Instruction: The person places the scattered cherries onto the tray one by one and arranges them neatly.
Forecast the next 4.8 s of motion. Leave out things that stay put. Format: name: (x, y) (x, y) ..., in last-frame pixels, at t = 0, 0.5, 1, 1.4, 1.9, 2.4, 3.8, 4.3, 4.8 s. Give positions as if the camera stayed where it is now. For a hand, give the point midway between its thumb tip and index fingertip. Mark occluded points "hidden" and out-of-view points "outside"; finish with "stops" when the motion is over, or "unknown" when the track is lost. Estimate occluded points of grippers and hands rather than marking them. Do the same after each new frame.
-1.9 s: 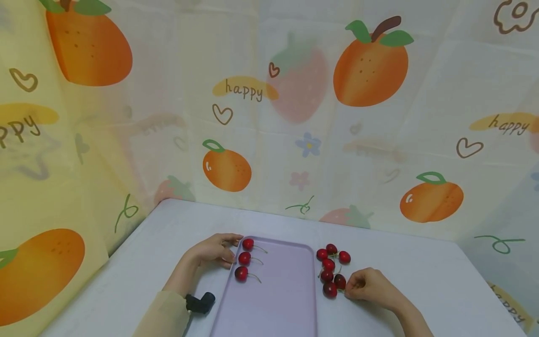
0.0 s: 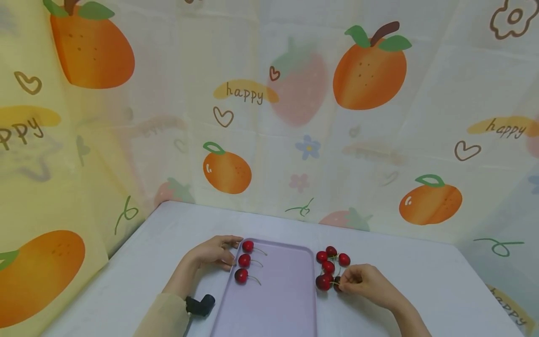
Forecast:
red cherry with stem: (323, 283) (313, 276) (300, 273) (290, 270) (277, 264) (264, 262) (240, 291) stops
right hand: (334, 285) (326, 280) (313, 278) (304, 274) (291, 268) (277, 267) (255, 292) (251, 294) (251, 294)

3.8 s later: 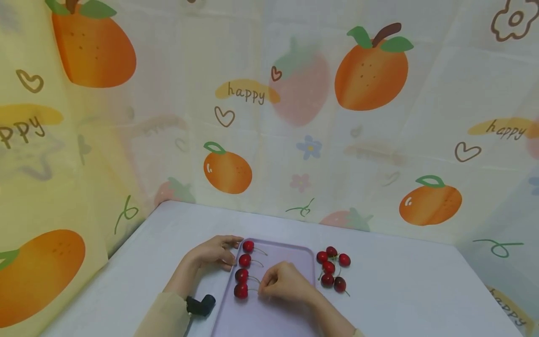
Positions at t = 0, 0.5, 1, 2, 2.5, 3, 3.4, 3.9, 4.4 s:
right hand: (256, 292) (252, 294) (252, 295) (251, 295) (250, 293) (260, 275) (288, 261) (317, 260) (336, 269)

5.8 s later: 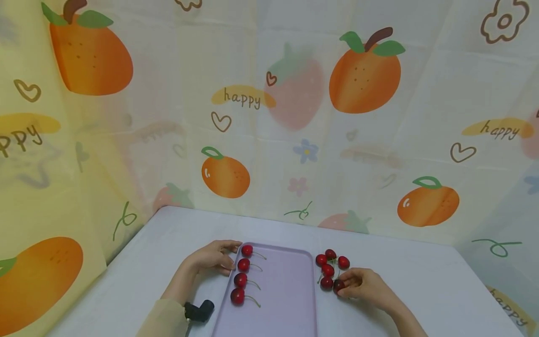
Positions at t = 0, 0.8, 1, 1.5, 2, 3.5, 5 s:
dark red cherry with stem: (339, 286) (341, 284) (343, 282) (341, 276) (335, 271) (290, 265) (247, 289)
right hand: (333, 286) (335, 284) (336, 283) (334, 276) (327, 269) (283, 265) (241, 290)

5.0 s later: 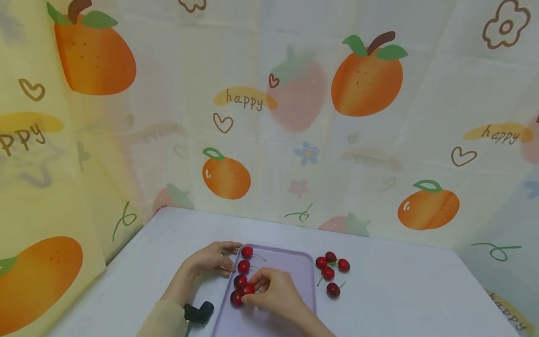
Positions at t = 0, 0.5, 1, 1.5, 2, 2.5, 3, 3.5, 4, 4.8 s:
dark red cherry with stem: (248, 290) (240, 302) (236, 316) stops
right hand: (241, 291) (234, 305) (232, 316) (232, 318) (235, 312) (238, 309) (239, 305) (243, 292) (260, 276) (306, 266)

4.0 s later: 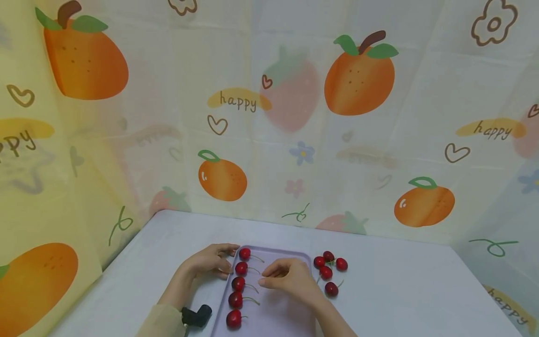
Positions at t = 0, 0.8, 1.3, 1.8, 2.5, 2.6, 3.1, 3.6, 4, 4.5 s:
right hand: (258, 277) (304, 266) (330, 268) (339, 272) (338, 278) stops

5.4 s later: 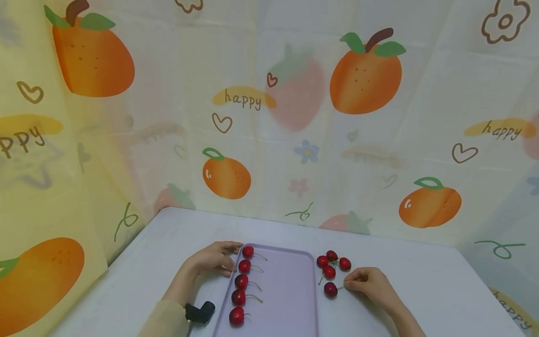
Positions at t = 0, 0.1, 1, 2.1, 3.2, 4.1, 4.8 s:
red cherry with stem: (331, 289) (328, 288) (321, 276) (300, 260) (284, 259) stops
right hand: (339, 282) (338, 282) (334, 270) (313, 254) (297, 254) (294, 256) (299, 249)

